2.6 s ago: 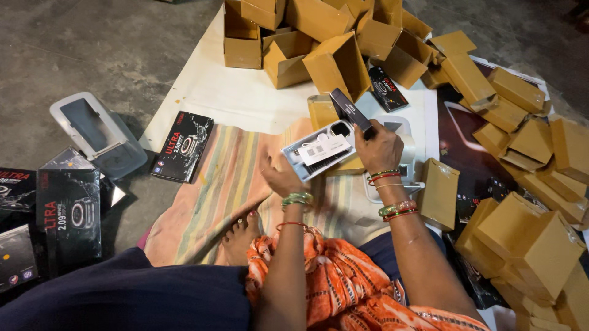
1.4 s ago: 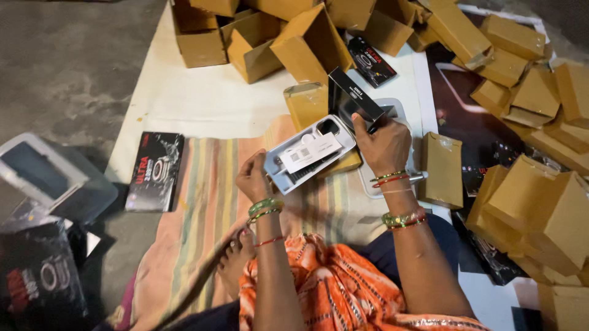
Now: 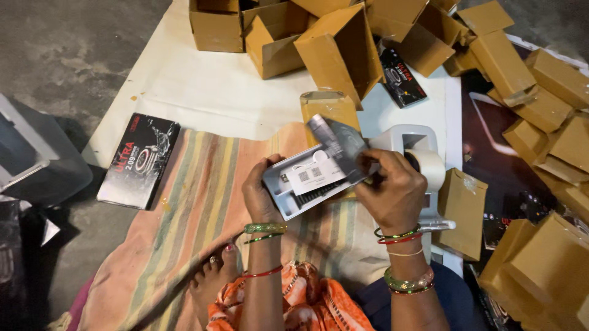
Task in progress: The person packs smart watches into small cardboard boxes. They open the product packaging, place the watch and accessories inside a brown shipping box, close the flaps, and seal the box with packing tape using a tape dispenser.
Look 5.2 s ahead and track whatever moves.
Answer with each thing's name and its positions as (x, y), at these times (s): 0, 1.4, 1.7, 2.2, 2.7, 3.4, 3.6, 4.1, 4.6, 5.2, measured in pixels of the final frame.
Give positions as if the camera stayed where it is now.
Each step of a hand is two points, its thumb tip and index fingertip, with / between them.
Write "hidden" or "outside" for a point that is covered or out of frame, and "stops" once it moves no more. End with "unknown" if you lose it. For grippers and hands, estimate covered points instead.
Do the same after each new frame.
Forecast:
black ULTRA watch box (lid): (341, 147) (316, 172) (314, 173) (316, 173) (326, 151) (439, 187) (448, 187) (425, 203) (585, 151) (571, 179)
small brown shipping box: (329, 115) (329, 115) (329, 115) (329, 115) (329, 115) (333, 139) (321, 145) (297, 171) (362, 163) (367, 172)
left hand: (261, 161)/(277, 158) (257, 166)/(277, 147) (255, 167)/(274, 146) (287, 165)/(289, 162) (300, 173)/(292, 174) (371, 179)/(316, 139) (349, 162)/(305, 121) (328, 208)/(315, 132) (384, 213)/(371, 135) (386, 212)/(357, 133)
right hand: (353, 167)/(368, 150) (317, 178)/(337, 128) (313, 167)/(332, 128) (305, 180)/(327, 135) (339, 192)/(354, 170) (454, 227)/(469, 203) (464, 229)/(482, 213) (473, 215)/(481, 207) outside outside

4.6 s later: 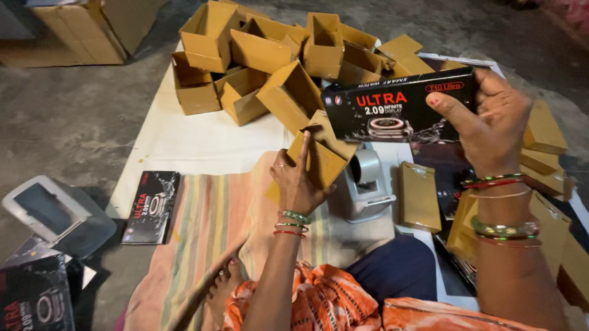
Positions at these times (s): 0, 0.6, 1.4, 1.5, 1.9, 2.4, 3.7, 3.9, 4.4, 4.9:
black ULTRA watch box (lid): (399, 108) (370, 117) (376, 108) (387, 102) (415, 90) (390, 110) (305, 138) (314, 144) (313, 150) (317, 153)
small brown shipping box: (315, 161) (319, 166) (310, 173) (313, 165) (313, 166) (310, 173) (306, 178) (307, 180) stops
left hand: (335, 190)/(305, 134) (335, 187)/(293, 134) (333, 176)/(294, 151) (335, 176)/(296, 145) (336, 176)/(291, 129) (333, 175)/(284, 126) (335, 174)/(285, 133) (335, 170)/(285, 132) (330, 181)/(286, 134) (333, 185)/(292, 131)
right hand: (437, 97)/(446, 81) (390, 112)/(401, 81) (413, 89)/(423, 81) (426, 86)/(438, 73) (466, 71)/(470, 69) (438, 97)/(456, 82) (306, 156)/(305, 119) (325, 163)/(328, 125) (343, 155)/(325, 136) (334, 156)/(316, 127)

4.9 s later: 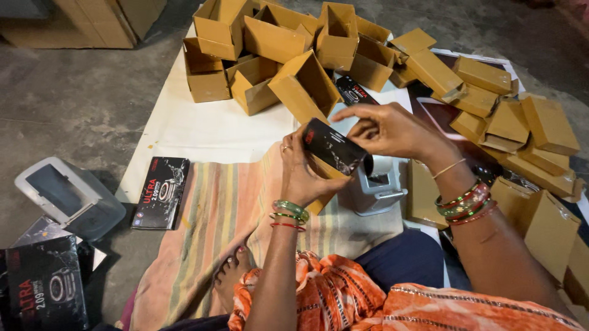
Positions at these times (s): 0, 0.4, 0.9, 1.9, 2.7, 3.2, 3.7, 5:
small brown shipping box: (324, 177) (321, 175) (325, 160) (321, 165) stops
left hand: (348, 179)/(309, 124) (344, 172)/(299, 123) (318, 138)/(287, 112) (304, 141)/(296, 119) (302, 143)/(311, 137) (316, 143)/(309, 139) (319, 149)/(310, 136) (321, 151)/(310, 138)
right hand: (351, 150)/(334, 120) (354, 152)/(330, 122) (351, 125)/(347, 104) (340, 155)/(335, 139) (347, 149)/(335, 137) (339, 156)/(334, 142) (325, 149)/(335, 139) (332, 155)/(338, 141)

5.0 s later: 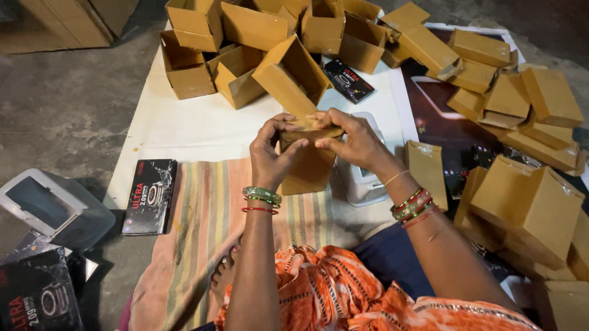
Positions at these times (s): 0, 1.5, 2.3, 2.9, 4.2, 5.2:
small brown shipping box: (308, 158) (289, 159) (275, 179) (286, 165) (279, 185) (287, 178)
left hand: (306, 142)/(293, 127) (260, 172)/(257, 184) (252, 182)/(247, 187) (232, 176)/(248, 195) (253, 182)/(243, 179) (287, 170)/(273, 151)
right hand: (318, 144)/(324, 129) (264, 204)/(271, 180) (287, 149)/(299, 125) (245, 197)/(233, 173) (300, 175)/(304, 165) (292, 165)/(294, 145)

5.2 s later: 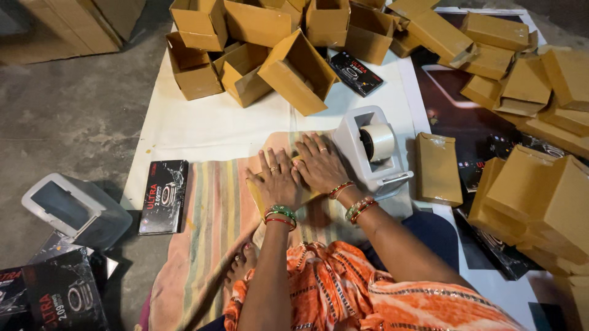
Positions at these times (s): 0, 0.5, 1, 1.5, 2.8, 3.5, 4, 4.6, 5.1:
small brown shipping box: (293, 177) (289, 182) (296, 180) (430, 110) hidden hidden hidden hidden hidden
black ULTRA watch box: (470, 175) (470, 175) (470, 175) (470, 175) (470, 175) (490, 156) (471, 146) (469, 89) (322, 171)
taped brown cardboard box: (438, 169) (438, 169) (438, 169) (438, 169) (438, 169) (438, 169) (416, 166) (421, 162) (428, 158)
left hand: (293, 168)/(279, 150) (243, 174)/(217, 177) (249, 170)/(253, 177) (267, 152)/(264, 155) (316, 174)/(288, 163) (313, 175)/(290, 164) (313, 174)/(289, 163) (313, 176)/(291, 165) (273, 171)/(265, 164)
right hand: (298, 163)/(299, 143) (300, 167)/(317, 137) (322, 153)/(331, 132) (486, 136)/(479, 128) (483, 190)/(494, 184) (472, 163)/(515, 172) (477, 155)/(481, 161) (463, 130)/(475, 118) (336, 202)/(350, 178)

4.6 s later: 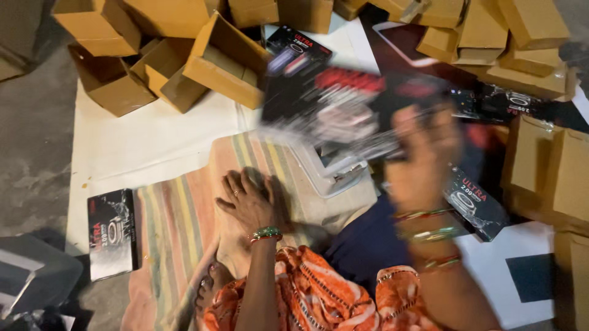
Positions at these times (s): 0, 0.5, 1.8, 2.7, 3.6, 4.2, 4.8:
black ULTRA watch box: (354, 109) (260, 186) (269, 185) (235, 205) (231, 165) (235, 170) (230, 198)
black ULTRA watch box: (471, 202) (471, 202) (316, 157) (178, 154) (189, 151) stops
left hand: (267, 178)/(242, 170) (219, 183)/(211, 175) (228, 183)/(224, 169) (224, 186)/(219, 175) (238, 177)/(238, 166) (243, 181)/(240, 167) (182, 197)/(225, 169)
right hand: (406, 117)/(419, 100) (289, 209)/(299, 182) (318, 206)/(341, 130) (195, 147)/(175, 104) (247, 190)/(248, 153) (252, 184)/(250, 156) (268, 211)/(224, 178)

